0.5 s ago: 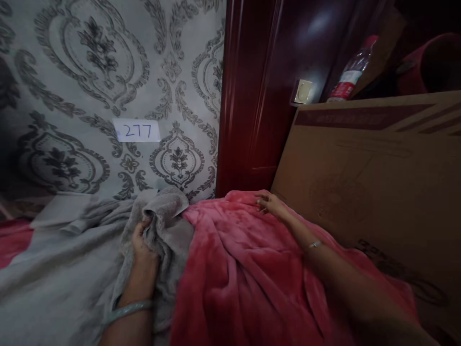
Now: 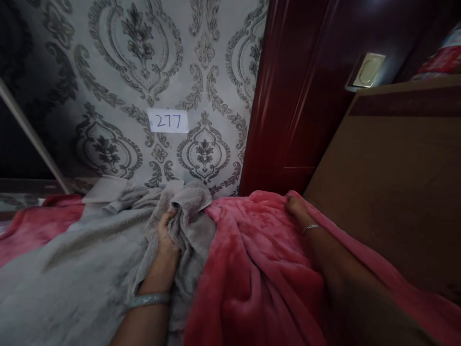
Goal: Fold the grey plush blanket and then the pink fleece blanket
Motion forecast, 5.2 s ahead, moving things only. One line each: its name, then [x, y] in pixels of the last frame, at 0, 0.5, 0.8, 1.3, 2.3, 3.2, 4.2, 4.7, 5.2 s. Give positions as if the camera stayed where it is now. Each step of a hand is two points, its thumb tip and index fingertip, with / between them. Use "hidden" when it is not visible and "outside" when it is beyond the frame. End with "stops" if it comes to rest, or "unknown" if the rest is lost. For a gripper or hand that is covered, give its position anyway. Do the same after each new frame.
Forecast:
grey plush blanket: [115, 259] [119, 256] [123, 252] [130, 248] [132, 248] [139, 240] [127, 253] [111, 264] [138, 263]
pink fleece blanket: [277, 269] [272, 265] [273, 267] [281, 283] [274, 266] [277, 282] [289, 298] [313, 316] [325, 258]
left hand: [177, 212]/[178, 203] [179, 212]/[178, 202] [181, 212]/[180, 204] [182, 212]/[179, 205] [184, 214]/[180, 208] [187, 213]/[185, 203] [189, 212]/[187, 202] [185, 211]/[185, 201] [182, 208]/[180, 202]
right hand: [287, 202]/[286, 201] [291, 200]/[289, 197] [299, 199]/[297, 198] [283, 226]/[279, 229] [296, 188]/[300, 176] [331, 214]/[330, 211] [363, 238]/[353, 228] outside [340, 184]/[340, 187]

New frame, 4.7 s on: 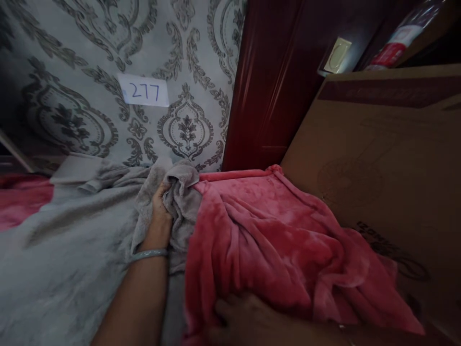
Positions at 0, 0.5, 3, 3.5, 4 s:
grey plush blanket: [101, 235] [130, 233] [143, 227] [141, 221] [141, 230]
pink fleece blanket: [274, 250] [287, 216] [272, 219] [275, 218] [278, 218]
left hand: [170, 186]/[170, 178] [167, 183]/[164, 178] [179, 185]/[177, 177] stops
right hand: outside/[207, 344] [302, 160]/[302, 162] [294, 176]/[292, 175] unknown

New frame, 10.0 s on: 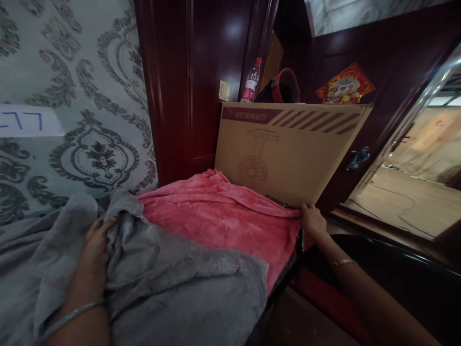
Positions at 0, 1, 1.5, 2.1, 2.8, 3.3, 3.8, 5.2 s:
grey plush blanket: [115, 274] [103, 266] [103, 271] [87, 269] [113, 271] [112, 288] [95, 312] [50, 310]
pink fleece blanket: [230, 216] hidden hidden [218, 228] [222, 217] [245, 214] stops
left hand: [120, 219]/[113, 216] [122, 222]/[114, 216] [123, 223]/[114, 218] [125, 223]/[115, 218] [123, 220]/[116, 217] [137, 220]/[121, 213] [158, 179]/[159, 178] [53, 325]/[29, 320]

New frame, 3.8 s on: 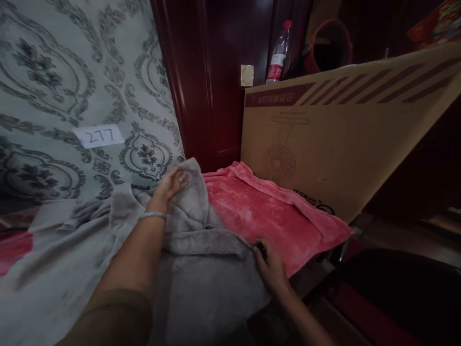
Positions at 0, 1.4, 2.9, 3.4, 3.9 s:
grey plush blanket: [137, 259] [123, 252] [114, 282] [96, 291] [114, 280]
left hand: [181, 171]/[183, 171] [124, 261]/[115, 255] [123, 252]/[119, 249] stops
right hand: [253, 248]/[249, 245] [200, 180]/[201, 181] [240, 233]/[236, 228] [249, 268]/[252, 279] [256, 236]/[252, 235]

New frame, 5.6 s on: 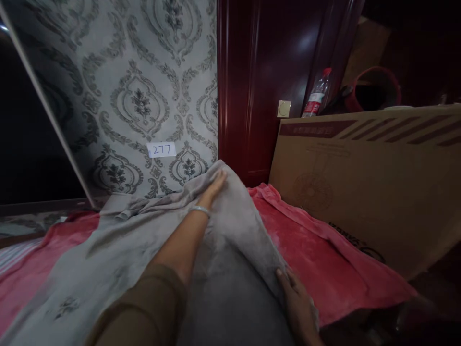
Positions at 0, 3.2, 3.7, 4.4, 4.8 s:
grey plush blanket: [158, 255] [169, 247] [171, 253] [176, 252] [161, 265]
left hand: [231, 179]/[231, 178] [212, 246]/[212, 231] [212, 246]/[213, 231] [212, 243]/[212, 228] [208, 241]/[209, 231]

